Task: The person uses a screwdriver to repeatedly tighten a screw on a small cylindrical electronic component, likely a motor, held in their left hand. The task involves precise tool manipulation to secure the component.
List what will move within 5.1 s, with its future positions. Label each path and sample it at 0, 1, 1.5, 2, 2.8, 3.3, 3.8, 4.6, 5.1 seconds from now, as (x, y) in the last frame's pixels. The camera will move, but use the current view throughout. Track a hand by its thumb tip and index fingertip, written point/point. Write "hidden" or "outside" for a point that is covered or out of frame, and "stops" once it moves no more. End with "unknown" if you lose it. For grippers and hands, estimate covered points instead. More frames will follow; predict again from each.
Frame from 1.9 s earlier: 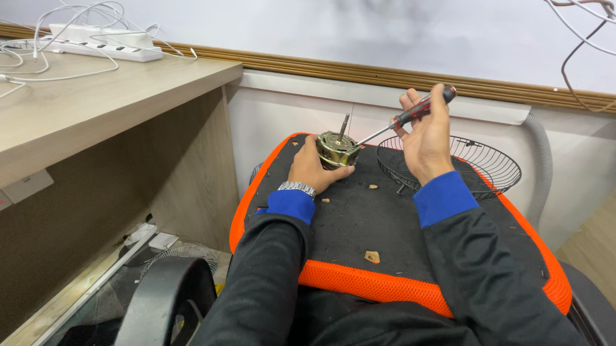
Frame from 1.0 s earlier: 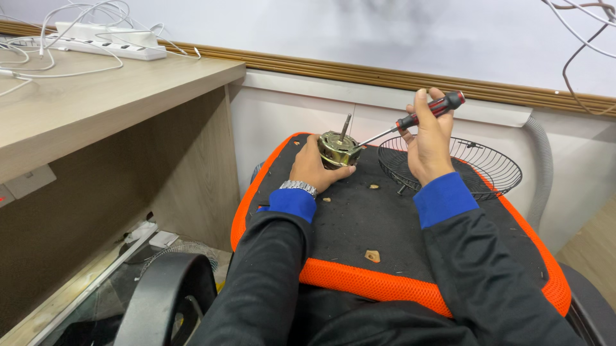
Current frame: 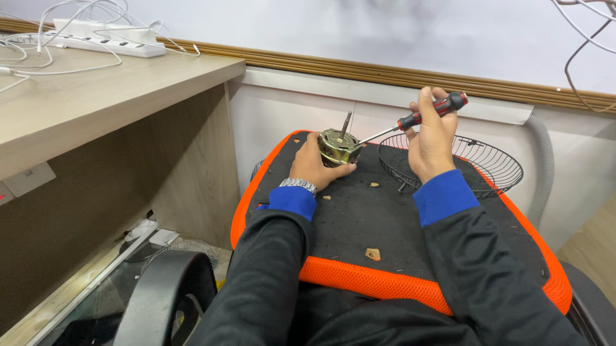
right hand: (429, 91)/(435, 91) (431, 93)/(435, 95) (427, 92)/(439, 90) (429, 94)/(426, 94) (432, 91)/(436, 88) (452, 89)/(442, 93) (435, 93)/(434, 90) (427, 84)/(434, 93) (427, 87)/(436, 92)

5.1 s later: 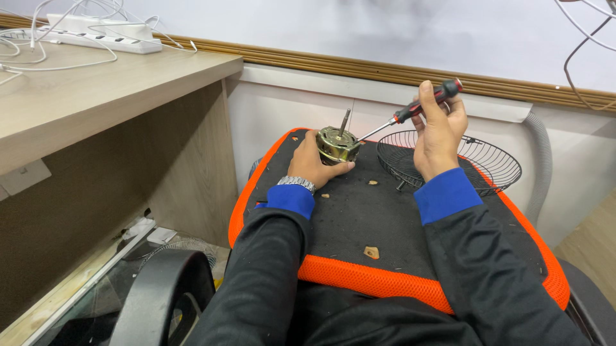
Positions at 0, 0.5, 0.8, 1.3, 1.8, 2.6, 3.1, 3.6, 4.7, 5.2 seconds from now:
right hand: (426, 85)/(435, 90) (440, 93)/(432, 87) (449, 92)/(443, 94) (438, 93)/(439, 93) (441, 89)/(432, 89) (430, 87)/(435, 92) (431, 98)/(429, 94) (436, 88)/(426, 83) (433, 89)/(431, 92) (441, 89)/(432, 93)

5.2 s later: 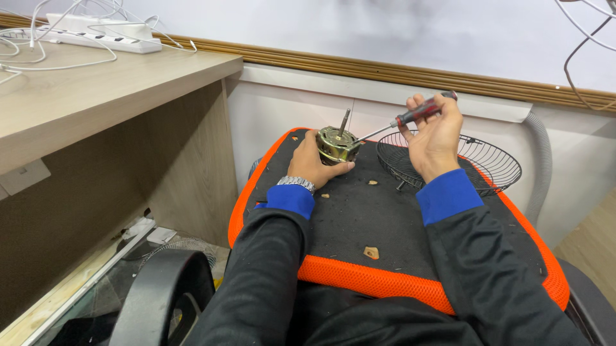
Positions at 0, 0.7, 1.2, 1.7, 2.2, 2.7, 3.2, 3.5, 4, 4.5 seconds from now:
red and black screwdriver: (406, 118) (407, 113) (390, 107) (384, 110) (386, 112) (394, 112) (393, 112) (404, 119) stops
left hand: (352, 166)/(319, 134) (354, 172)/(317, 132) (354, 170)/(314, 137) (356, 174)/(322, 130) (356, 175)/(316, 135) (358, 176)/(320, 136) (355, 178)/(320, 138) stops
right hand: (441, 90)/(432, 93) (429, 94)/(433, 86) (407, 88)/(417, 73) (396, 92)/(405, 78) (410, 93)/(407, 79) (413, 90)/(419, 77) (433, 92)/(416, 71) (416, 85)/(426, 89) (416, 83)/(414, 88) (409, 89)/(409, 93)

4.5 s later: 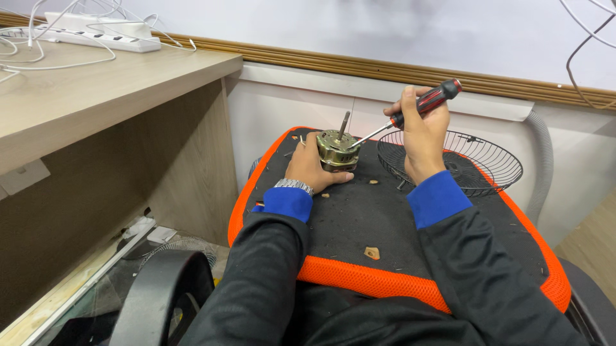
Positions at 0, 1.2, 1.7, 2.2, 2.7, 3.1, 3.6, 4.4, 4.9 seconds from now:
right hand: (409, 87)/(410, 91) (444, 86)/(419, 83) (434, 85)/(419, 82) (431, 79)/(421, 83) (437, 82)/(427, 84) (412, 84)/(418, 84) (423, 88)/(420, 94) (422, 93)/(418, 88) (417, 91)/(415, 102)

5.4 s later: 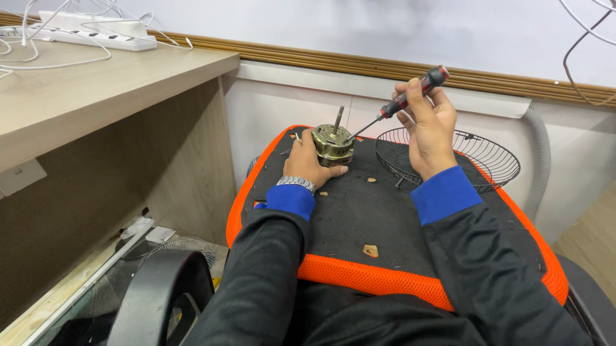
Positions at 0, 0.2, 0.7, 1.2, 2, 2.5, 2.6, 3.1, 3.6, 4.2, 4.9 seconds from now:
right hand: (414, 83)/(412, 88) (423, 71)/(416, 77) (392, 64)/(392, 72) (399, 69)/(395, 77) (416, 74)/(413, 76) (413, 76)/(413, 71) (411, 77)/(415, 81) (403, 78)/(409, 71) (410, 74)/(408, 77) (409, 74)/(414, 79) (436, 70)/(416, 72)

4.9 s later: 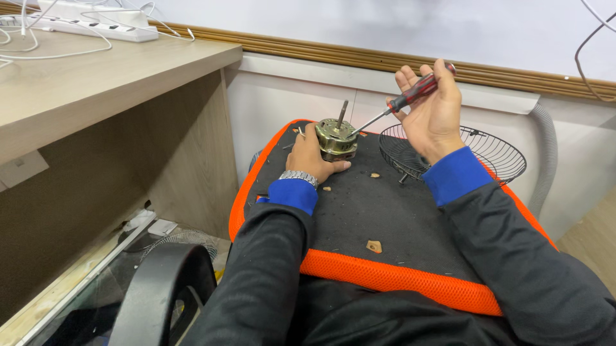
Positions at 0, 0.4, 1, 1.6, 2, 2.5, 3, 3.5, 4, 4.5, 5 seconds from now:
red and black screwdriver: (400, 102) (401, 104) (400, 100) (403, 103) (397, 96) (398, 96) (396, 96) (394, 92) (392, 89) (395, 93) (397, 95)
right hand: (443, 63)/(422, 65) (417, 65)/(415, 74) (420, 63)/(418, 69) (421, 66)/(418, 73) (419, 62)/(416, 71) (416, 65)/(418, 72) (415, 66)/(416, 75) (421, 68)/(414, 65) (429, 63)/(412, 64) (429, 68)/(414, 63) (440, 64)/(417, 66)

